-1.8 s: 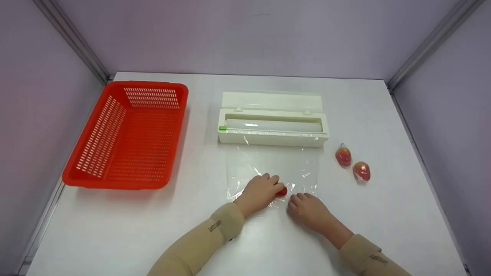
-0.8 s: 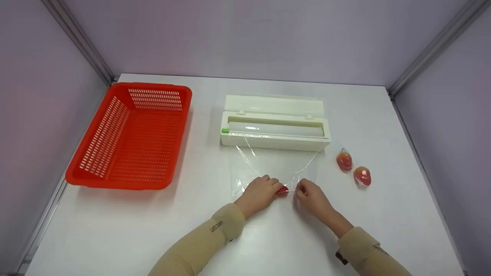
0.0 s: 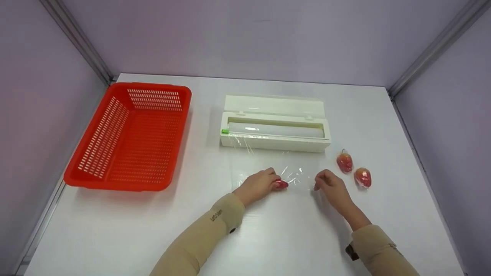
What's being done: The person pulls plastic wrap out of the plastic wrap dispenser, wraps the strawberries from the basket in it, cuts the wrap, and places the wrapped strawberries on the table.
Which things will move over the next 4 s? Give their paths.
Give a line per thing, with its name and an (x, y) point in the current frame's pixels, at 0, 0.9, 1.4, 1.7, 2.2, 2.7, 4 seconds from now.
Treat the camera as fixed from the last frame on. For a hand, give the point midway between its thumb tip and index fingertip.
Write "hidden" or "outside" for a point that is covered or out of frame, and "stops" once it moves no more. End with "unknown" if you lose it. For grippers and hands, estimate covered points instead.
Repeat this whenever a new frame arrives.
red-yellow strawberry: (279, 185) (278, 182) (275, 181) (275, 181) (274, 180) (275, 176) (277, 173)
left hand: (280, 182) (277, 175) (275, 173) (267, 169) (242, 184) (234, 171) (276, 170)
right hand: (315, 178) (317, 176) (281, 180) (281, 179) (280, 179) (277, 176) (285, 172)

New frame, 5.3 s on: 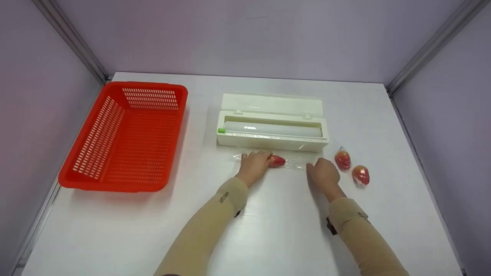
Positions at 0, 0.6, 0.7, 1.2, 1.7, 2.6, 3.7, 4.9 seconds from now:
sheet of clear plastic wrap: (275, 159) (274, 159) (272, 159) (270, 160) (268, 159) (268, 156) stops
green slide cutter: (221, 131) (221, 131) (221, 131) (221, 131) (221, 131) (221, 131) (220, 131) (278, 135)
left hand: (273, 159) (273, 155) (271, 156) (242, 158) (232, 155) (229, 123) (225, 125) (230, 125)
right hand: (312, 165) (274, 159) (274, 159) (273, 156) (272, 154) (273, 153) (223, 129) (278, 134)

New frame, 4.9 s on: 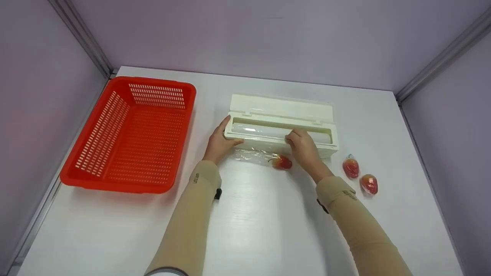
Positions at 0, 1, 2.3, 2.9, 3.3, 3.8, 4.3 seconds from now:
red-yellow strawberry: (282, 163) (282, 163) (278, 162) (274, 189) (272, 180) (272, 174) (271, 174)
sheet of clear plastic wrap: (276, 159) (276, 159) (278, 161) (274, 182) (272, 177) stops
green slide cutter: (288, 140) (334, 146) stops
left hand: (238, 127) (237, 127) (242, 129) (266, 186) (263, 173) (259, 167) (252, 175)
right hand: (287, 139) (332, 143) (279, 157) (273, 183) (272, 173) (275, 165) (271, 172)

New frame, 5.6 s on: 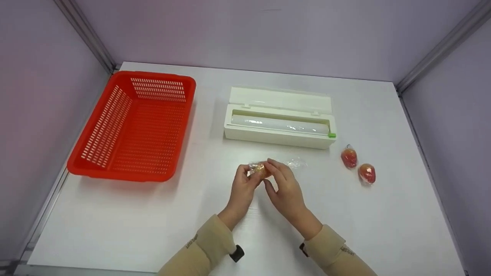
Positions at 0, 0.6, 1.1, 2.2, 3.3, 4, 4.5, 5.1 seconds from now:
red-yellow strawberry: (264, 170) (268, 172) (273, 174) (296, 186) (371, 195) (366, 196) (366, 195) (368, 187)
sheet of clear plastic wrap: (269, 166) (270, 169) (271, 172) (296, 184) (371, 193) (366, 194) (366, 193) (368, 185)
left hand: (261, 167) (262, 170) (264, 172) (290, 174) (364, 195) (367, 204) (366, 208) (368, 198)
right hand: (266, 170) (274, 169) (276, 169) (303, 187) (378, 194) (373, 195) (373, 193) (374, 186)

